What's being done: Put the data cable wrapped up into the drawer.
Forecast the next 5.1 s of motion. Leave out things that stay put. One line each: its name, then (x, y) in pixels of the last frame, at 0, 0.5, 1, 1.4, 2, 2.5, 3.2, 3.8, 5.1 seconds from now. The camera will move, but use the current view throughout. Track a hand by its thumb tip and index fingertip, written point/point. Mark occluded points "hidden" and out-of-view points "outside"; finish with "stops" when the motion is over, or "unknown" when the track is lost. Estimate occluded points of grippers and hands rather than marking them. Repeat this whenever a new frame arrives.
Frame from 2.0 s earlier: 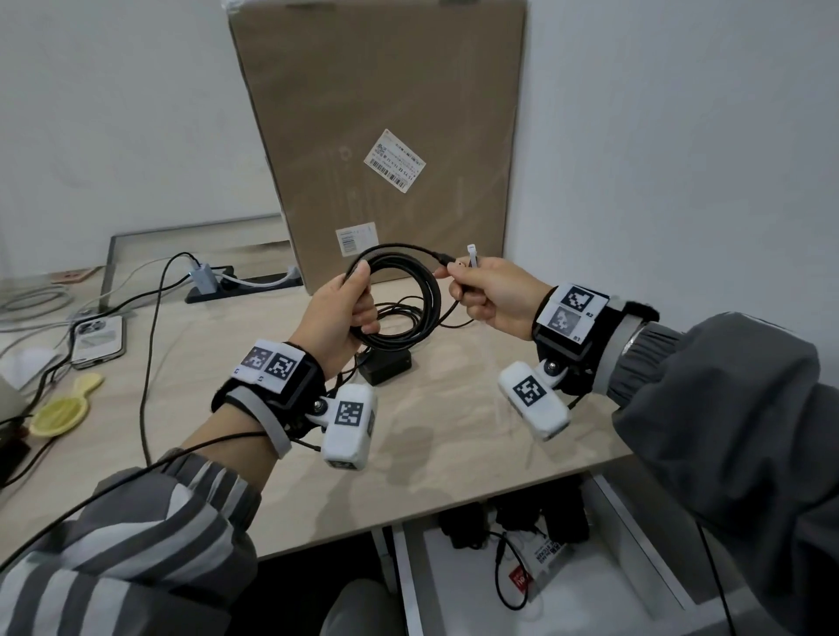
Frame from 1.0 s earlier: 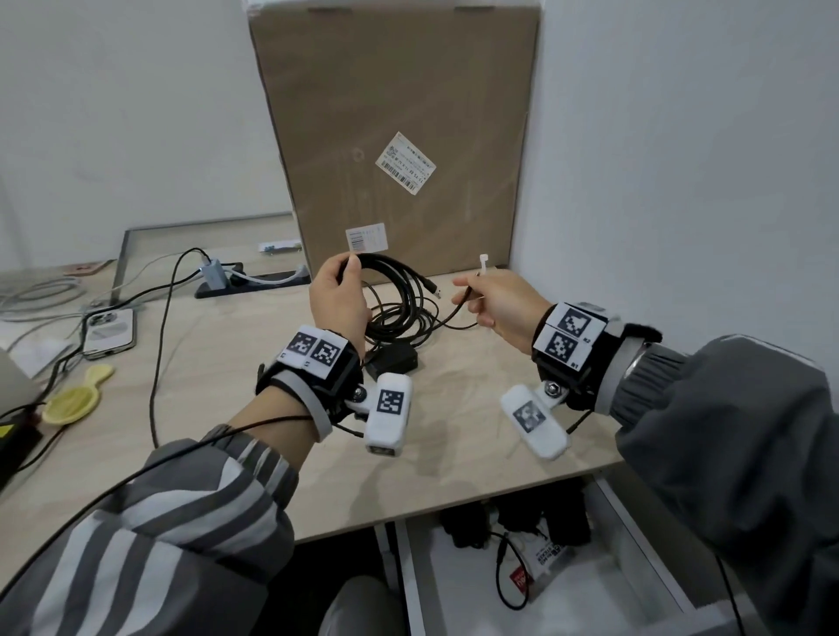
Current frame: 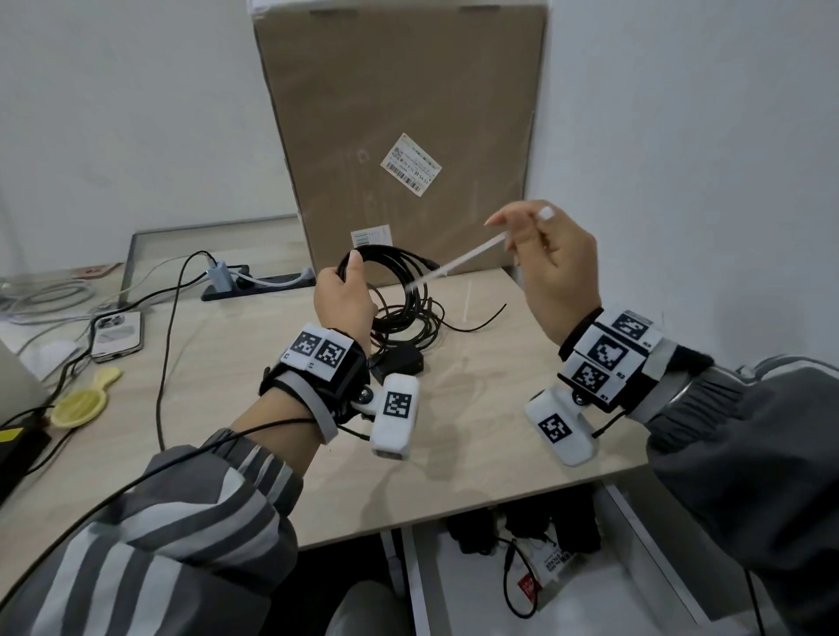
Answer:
coiled black data cable: (383, 290) (404, 286) (416, 288) (424, 292) (433, 322) (428, 329) (426, 322) (433, 336) (431, 341)
white zip tie: (472, 253) (431, 274) (424, 264) (409, 276) (446, 287) (448, 296) (454, 275) (462, 300) (430, 284)
left hand: (351, 251)/(358, 273) (373, 248)/(383, 272) (358, 265)/(378, 269) (387, 267)/(395, 265) (418, 257)/(437, 269) (418, 262)/(426, 262) (420, 267)/(427, 256) (425, 274)/(421, 288) (429, 274)/(430, 280)
right hand: (519, 208)/(493, 218) (449, 278)/(439, 268) (451, 274)/(442, 258) (441, 292)/(431, 282) (462, 232)/(468, 214) (449, 236)/(435, 228) (450, 235)/(430, 231) (431, 265)/(428, 254) (438, 252)/(440, 259)

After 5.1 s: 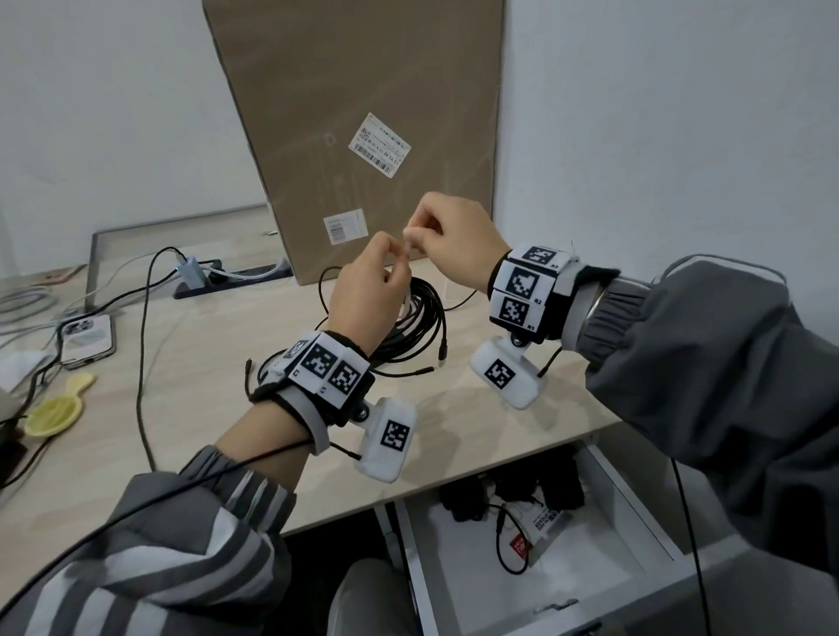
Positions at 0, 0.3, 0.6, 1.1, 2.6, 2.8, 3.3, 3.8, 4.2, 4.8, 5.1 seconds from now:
coiled black data cable: (410, 319) (402, 324) (401, 327) (391, 309) (465, 312) (466, 319) (458, 319) (463, 327) (461, 328) (468, 317) (465, 312)
white zip tie: (405, 262) (418, 238) (434, 247) (323, 215) (440, 344) (440, 352) (429, 352) (437, 358) (430, 356) (446, 351) (452, 348)
left hand: (403, 252)/(405, 258) (399, 267)/(399, 276) (403, 278)/(401, 284) (359, 253)/(362, 278) (429, 273)/(427, 286) (427, 283)/(444, 290) (420, 291)/(437, 295) (450, 302)/(454, 309) (451, 295)/(452, 310) (451, 287)/(449, 282) (456, 284)/(456, 293)
right hand: (411, 229)/(413, 236) (454, 180)/(444, 183) (468, 199)/(461, 195) (451, 231)/(450, 249) (490, 291)/(479, 287) (491, 275)/(472, 275) (482, 282)/(466, 271) (463, 296)/(459, 273) (463, 302)/(452, 261) (472, 283)/(464, 273) (463, 278)/(457, 277)

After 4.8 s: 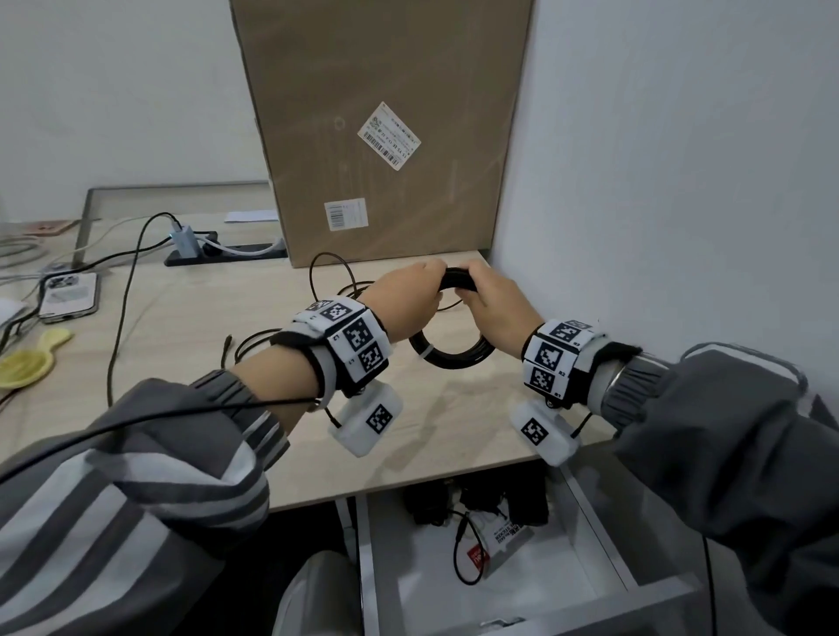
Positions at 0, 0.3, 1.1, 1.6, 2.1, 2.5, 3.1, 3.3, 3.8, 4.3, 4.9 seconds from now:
coiled black data cable: (452, 319) (451, 313) (393, 277) (376, 276) (363, 275) (355, 276) (374, 267) (372, 256) (399, 262) (409, 284) (402, 324)
white zip tie: (426, 350) (432, 348) (381, 329) (366, 335) (361, 334) (359, 337) (389, 329) (388, 322) (391, 315) (397, 330) hidden
white zip tie: hidden hidden hidden hidden hidden (469, 230) (413, 228) (405, 260) (428, 283) (391, 257) (418, 297)
left hand: (439, 286)/(438, 281) (444, 284)/(443, 293) (378, 244)/(374, 262) (360, 243)/(357, 260) (340, 244)/(341, 263) (330, 246)/(332, 263) (348, 242)/(357, 258) (344, 230)/(351, 243) (388, 228)/(356, 220) (375, 241)/(385, 260) (393, 263)/(410, 273)
right hand: (460, 285)/(454, 274) (453, 279)/(447, 277) (485, 304)/(478, 305) (434, 304)/(438, 297) (461, 265)/(455, 265) (474, 236)/(470, 228) (468, 261)/(459, 266) (467, 294)/(461, 300) (455, 295)/(448, 291) (418, 283)/(415, 290) (436, 251)/(436, 268)

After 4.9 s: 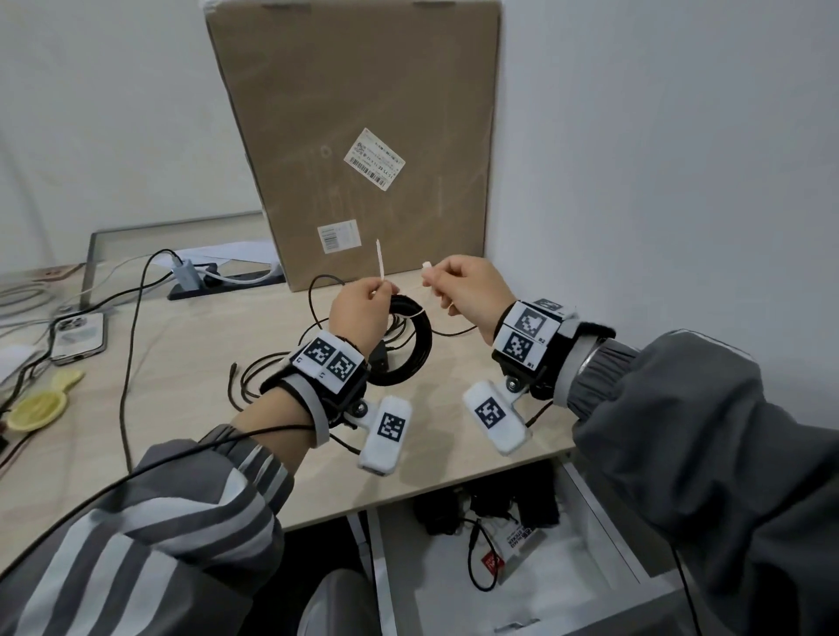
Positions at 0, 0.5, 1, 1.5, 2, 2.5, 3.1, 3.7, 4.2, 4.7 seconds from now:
coiled black data cable: (399, 340) (402, 351) (400, 344) (400, 344) (401, 346) (399, 358) (398, 379) (389, 359) (403, 354) (411, 335)
white zip tie: (412, 312) (416, 326) (421, 322) (423, 319) (425, 324) (431, 329) (432, 336) (437, 264) (442, 286) (400, 231)
left hand: (386, 281)/(402, 290) (393, 285)/(407, 287) (398, 282)/(407, 286) (401, 284)/(410, 284) (402, 287)/(410, 286) (411, 294)/(396, 311) (427, 304)/(421, 312) (397, 306)/(400, 331) (420, 311)/(418, 318) (404, 295)/(410, 288)
right hand: (425, 267)/(426, 284) (429, 274)/(420, 270) (428, 273)/(421, 266) (427, 269)/(420, 262) (431, 274)/(425, 266) (419, 294)/(420, 288) (415, 294)/(422, 300) (459, 225)/(453, 246) (474, 252)/(472, 239) (446, 256)/(446, 272)

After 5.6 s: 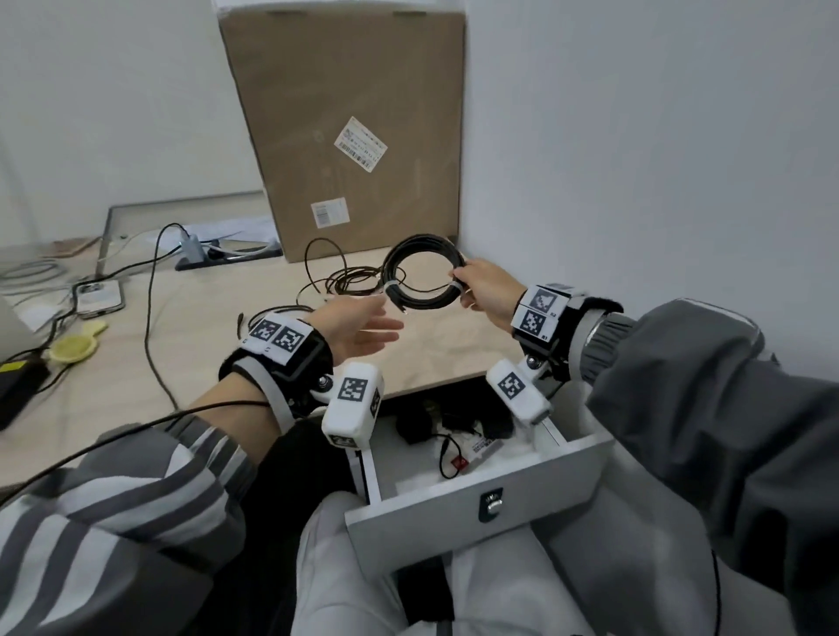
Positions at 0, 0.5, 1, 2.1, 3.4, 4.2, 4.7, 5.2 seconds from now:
coiled black data cable: (423, 271) (443, 316) (418, 315) (422, 353) (406, 455) (386, 454) (418, 458) (522, 492)
white zip tie: (391, 286) (388, 304) (386, 323) hidden hidden hidden (433, 484) (538, 522)
white zip tie: (458, 285) (481, 320) (475, 380) (421, 374) hidden hidden (409, 443) (445, 462)
white desk drawer: (465, 459) (465, 459) (465, 459) (465, 459) (462, 500) (480, 508) stops
left hand: (386, 297)/(394, 315) (420, 333)/(425, 355) (401, 327)/(398, 324) (404, 348)/(418, 353) (383, 437)/(382, 450) (370, 426)/(373, 434) (399, 436)/(408, 447) (507, 465)/(494, 498)
right hand: (452, 274)/(448, 279) (480, 307)/(469, 310) (451, 330)/(450, 350) (435, 368)/(430, 366) (488, 501)/(493, 519) (443, 475)/(426, 464) (441, 440)/(440, 444) (532, 462)/(548, 461)

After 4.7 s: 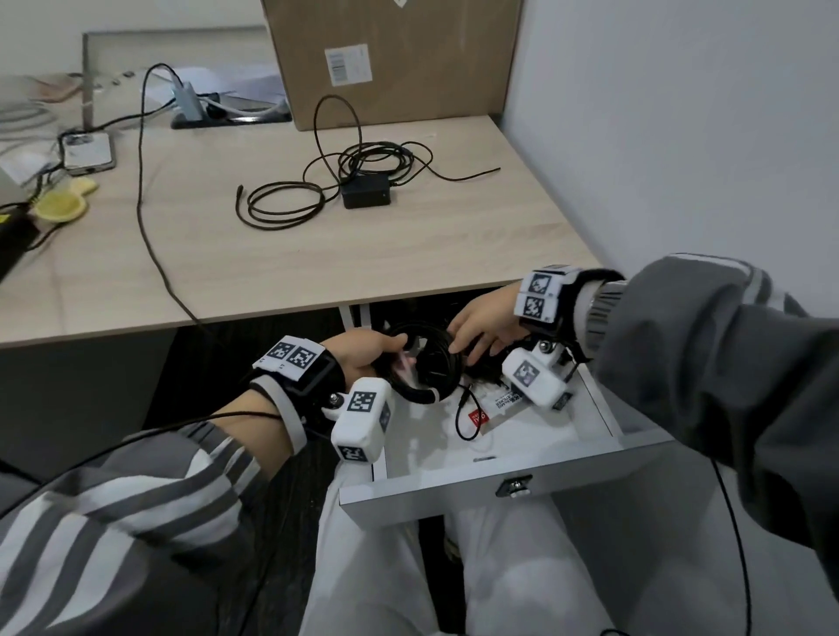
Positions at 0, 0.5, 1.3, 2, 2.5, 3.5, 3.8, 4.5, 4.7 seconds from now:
coiled black data cable: (422, 365) (525, 409) (538, 430) (544, 428) (544, 428) hidden hidden hidden hidden
white zip tie: (434, 392) (538, 442) hidden hidden hidden hidden hidden hidden hidden
white zip tie: (413, 349) (450, 372) (507, 409) hidden hidden hidden hidden hidden hidden
black power adapter with cord: (366, 191) (366, 191) (366, 191) (366, 191) (364, 188) outside outside (427, 22) (369, 67)
left hand: (403, 341)/(412, 353) (516, 384)/(496, 413) (495, 406)/(491, 420) (471, 295)/(479, 307) (327, 185)/(345, 184) outside/(403, 8) outside outside (393, 22)/outside
right hand: (448, 350)/(447, 354) (544, 384)/(560, 384) (552, 404)/(560, 406) (482, 299)/(486, 308) (388, 187)/(378, 176) outside outside (399, 48)/outside (450, 38)/outside

